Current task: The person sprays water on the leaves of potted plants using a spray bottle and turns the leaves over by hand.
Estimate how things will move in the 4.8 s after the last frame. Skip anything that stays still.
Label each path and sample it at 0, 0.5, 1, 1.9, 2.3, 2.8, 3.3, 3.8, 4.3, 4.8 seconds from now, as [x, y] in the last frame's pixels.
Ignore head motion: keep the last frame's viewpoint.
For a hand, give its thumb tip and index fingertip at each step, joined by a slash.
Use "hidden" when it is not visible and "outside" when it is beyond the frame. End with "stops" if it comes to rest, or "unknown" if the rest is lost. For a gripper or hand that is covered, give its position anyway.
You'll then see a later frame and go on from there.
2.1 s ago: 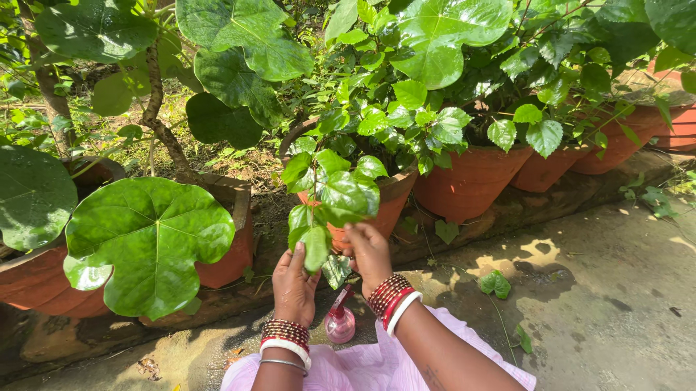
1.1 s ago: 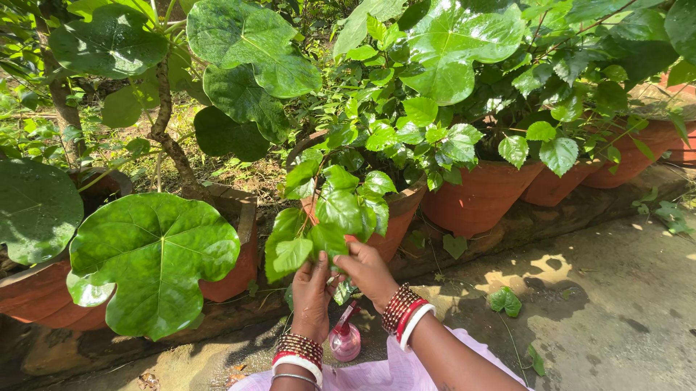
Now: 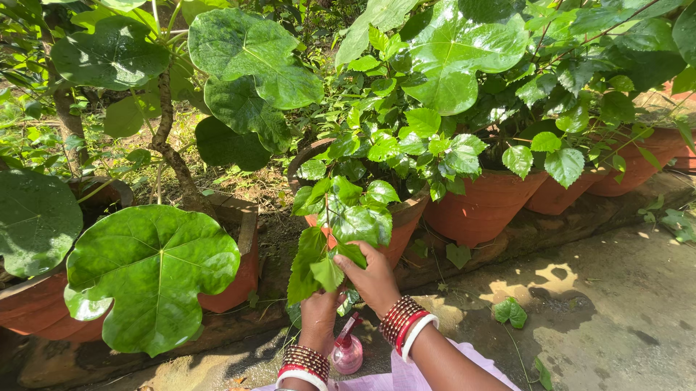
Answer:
leafy hibiscus branch: [335, 228] [327, 227] [331, 227] [337, 228] [338, 225] [346, 230] [330, 228] [327, 217] [308, 208] [331, 226]
left hand: [342, 273]/[328, 253] [331, 271]/[331, 268] [328, 283]/[328, 282] [304, 281]/[300, 278] [307, 287]/[304, 276] [324, 292]/[325, 287] [285, 285]/[284, 278] [343, 283]/[344, 276] [327, 232]/[329, 229] [342, 251]/[334, 236]
right hand: [340, 254]/[341, 250] [346, 258]/[342, 260] [343, 272]/[343, 284] [356, 272]/[352, 275] [359, 270]/[350, 264] [348, 271]/[346, 264] [365, 254]/[355, 264] [371, 228]/[376, 214] [347, 231]/[345, 218] [352, 228]/[359, 212]

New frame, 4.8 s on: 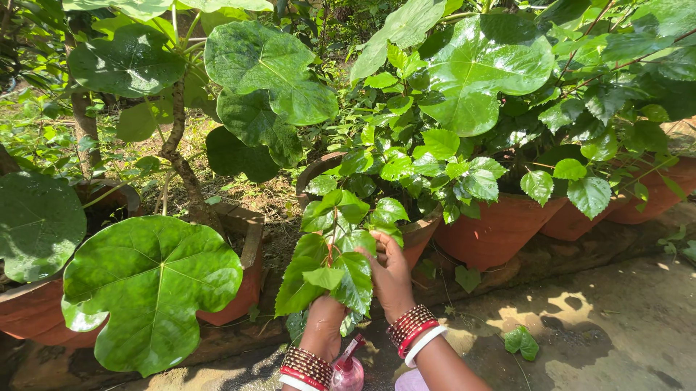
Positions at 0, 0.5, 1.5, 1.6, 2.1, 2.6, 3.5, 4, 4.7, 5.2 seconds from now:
leafy hibiscus branch: [339, 245] [333, 244] [333, 247] [331, 246] [328, 247] [325, 237] [329, 237] stops
left hand: [350, 273]/[342, 256] [328, 266]/[329, 254] [326, 268]/[327, 255] [326, 270]/[324, 259] [316, 270]/[324, 259] [307, 273]/[328, 262] [363, 275]/[362, 269] [365, 270]/[363, 269] [352, 265]/[358, 268] [351, 263]/[358, 273]
right hand: [361, 250]/[369, 232] [349, 259]/[348, 254] [357, 253]/[352, 257] [356, 253]/[352, 263] [343, 272]/[338, 262] [417, 235]/[412, 236] [373, 256]/[369, 254] [364, 261]/[367, 252] [377, 258]/[372, 256] [365, 272]/[363, 268]

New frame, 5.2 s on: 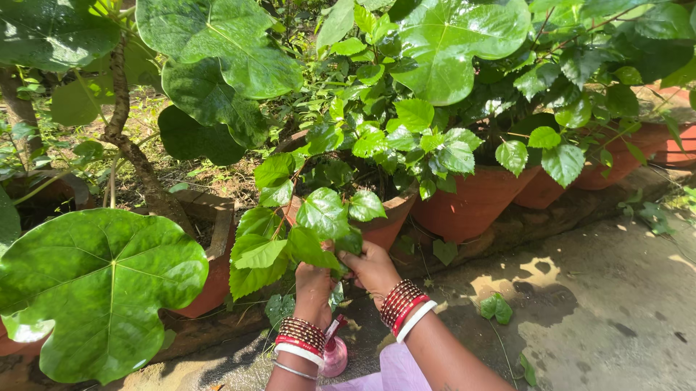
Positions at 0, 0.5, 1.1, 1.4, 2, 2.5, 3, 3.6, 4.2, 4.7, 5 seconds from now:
leafy hibiscus branch: [304, 223] [305, 222] [305, 225] [301, 227] [302, 226] [303, 225] [303, 225] [299, 223] [299, 220] [315, 208] [306, 209]
left hand: [326, 246]/[333, 256] [332, 263]/[334, 257] [339, 267]/[339, 261] [339, 270]/[340, 261] [344, 270]/[342, 255] [340, 247]/[333, 239] [342, 252]/[334, 246] [336, 253]/[333, 250] [220, 252]/[257, 223] [237, 252]/[280, 235] [236, 257]/[277, 240]
right hand: [341, 255]/[338, 250] [350, 272]/[349, 276] [363, 284]/[351, 272] [369, 276]/[356, 264] [366, 242]/[362, 246] [365, 243]/[359, 248] [377, 234]/[375, 231] [370, 232]/[364, 221] [375, 221]/[377, 215] [300, 277]/[306, 239] [284, 287]/[290, 262]

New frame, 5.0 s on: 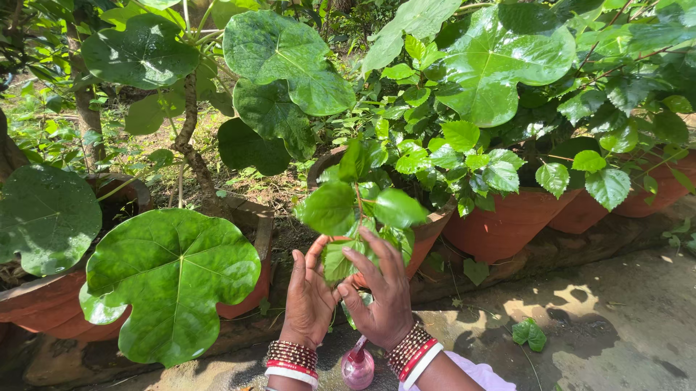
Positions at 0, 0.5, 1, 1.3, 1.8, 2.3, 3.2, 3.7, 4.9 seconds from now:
leafy hibiscus branch: [359, 212] [364, 218] [350, 227] [351, 229] [358, 237] [350, 223] [357, 157] [373, 177] [374, 170]
left hand: [293, 253]/[327, 240] [328, 259]/[328, 244] [301, 253]/[325, 238] [332, 264]/[336, 245] [335, 255]/[346, 249] [286, 238]/[328, 229] [326, 155]/[338, 132] [349, 165]/[358, 159] [347, 177]/[347, 158]
right hand: [341, 282]/[345, 260] [375, 251]/[389, 231] [353, 276]/[354, 262] [387, 245]/[386, 243] [373, 252]/[368, 257] [419, 223]/[408, 221] [370, 164]/[378, 127] [432, 161]/[412, 146] [456, 150]/[421, 135]

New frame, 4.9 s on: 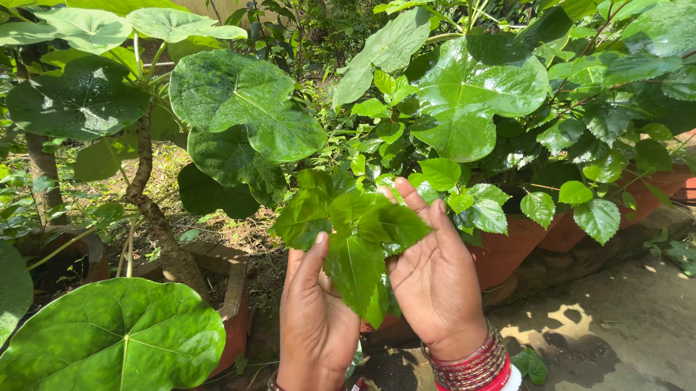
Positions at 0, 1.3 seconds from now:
right hand: [438, 206]/[398, 186] [419, 214]/[393, 205]

